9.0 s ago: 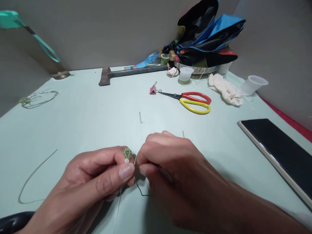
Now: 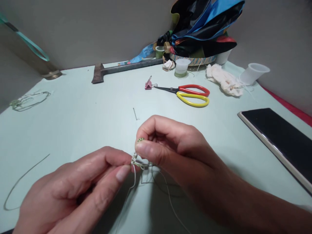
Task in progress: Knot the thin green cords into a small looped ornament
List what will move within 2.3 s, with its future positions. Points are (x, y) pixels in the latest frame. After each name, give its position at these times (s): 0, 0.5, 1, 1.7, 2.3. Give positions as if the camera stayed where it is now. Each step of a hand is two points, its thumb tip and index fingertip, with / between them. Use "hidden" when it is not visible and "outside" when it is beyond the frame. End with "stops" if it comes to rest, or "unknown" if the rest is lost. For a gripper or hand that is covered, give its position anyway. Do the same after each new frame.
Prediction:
green and white knotted cord ornament: (136, 157) (135, 156) (126, 144) (122, 138) (113, 135)
right hand: (129, 150)/(147, 161) (115, 138)/(130, 138) (117, 175)/(132, 161) (119, 171)/(135, 158) (129, 161)/(139, 180)

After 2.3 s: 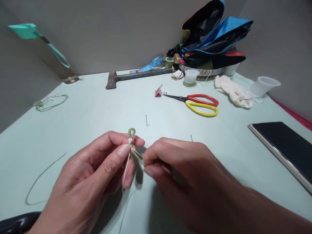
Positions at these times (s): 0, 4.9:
green and white knotted cord ornament: (131, 138) (138, 150)
right hand: (143, 164)/(154, 184) (147, 158)/(153, 180)

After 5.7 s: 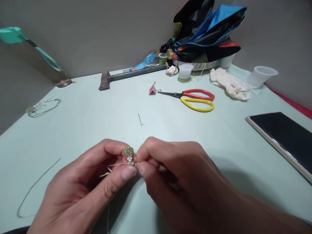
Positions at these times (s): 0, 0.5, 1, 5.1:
left hand: (129, 169)/(128, 162) (131, 170)/(134, 175) (130, 159)/(130, 171) unknown
right hand: (140, 174)/(149, 188) (148, 176)/(162, 195) (143, 174)/(149, 187) (149, 166)/(148, 181)

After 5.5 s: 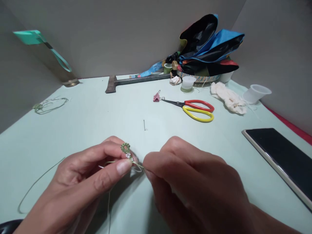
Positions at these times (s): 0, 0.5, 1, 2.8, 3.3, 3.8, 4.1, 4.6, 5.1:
green and white knotted cord ornament: (128, 154) (127, 158) (126, 153) (147, 169) (150, 166) (137, 162) (126, 163) hidden hidden
left hand: (133, 160)/(123, 162) (131, 166)/(127, 167) (130, 159)/(128, 164) unknown
right hand: (155, 169)/(150, 184) (144, 157)/(143, 181) (146, 170)/(144, 187) (140, 161)/(149, 179) (133, 165)/(155, 177) (136, 177)/(145, 173) unknown

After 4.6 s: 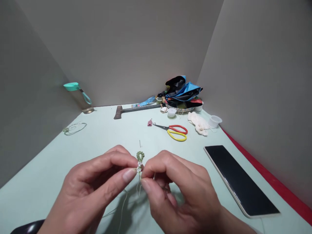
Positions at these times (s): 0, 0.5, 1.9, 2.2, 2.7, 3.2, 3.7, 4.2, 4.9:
green and white knotted cord ornament: (140, 163) (139, 204) (147, 173) (146, 167) (151, 171) (160, 179) (162, 185) (155, 192) (131, 232)
left hand: (136, 165)/(136, 171) (139, 209)/(134, 220) (156, 179)/(148, 191) (152, 174)/(146, 184) (152, 172)/(149, 182) (158, 178)/(157, 188) (163, 182)/(153, 193) (151, 182)/(135, 228) (146, 210)/(134, 231)
right hand: (146, 170)/(144, 190) (146, 217)/(144, 230) (149, 201)/(159, 216) (150, 188)/(156, 201) (156, 185)/(161, 196) (158, 178)/(164, 187) (147, 191)/(167, 191) (158, 202)/(153, 213) outside/(125, 220)

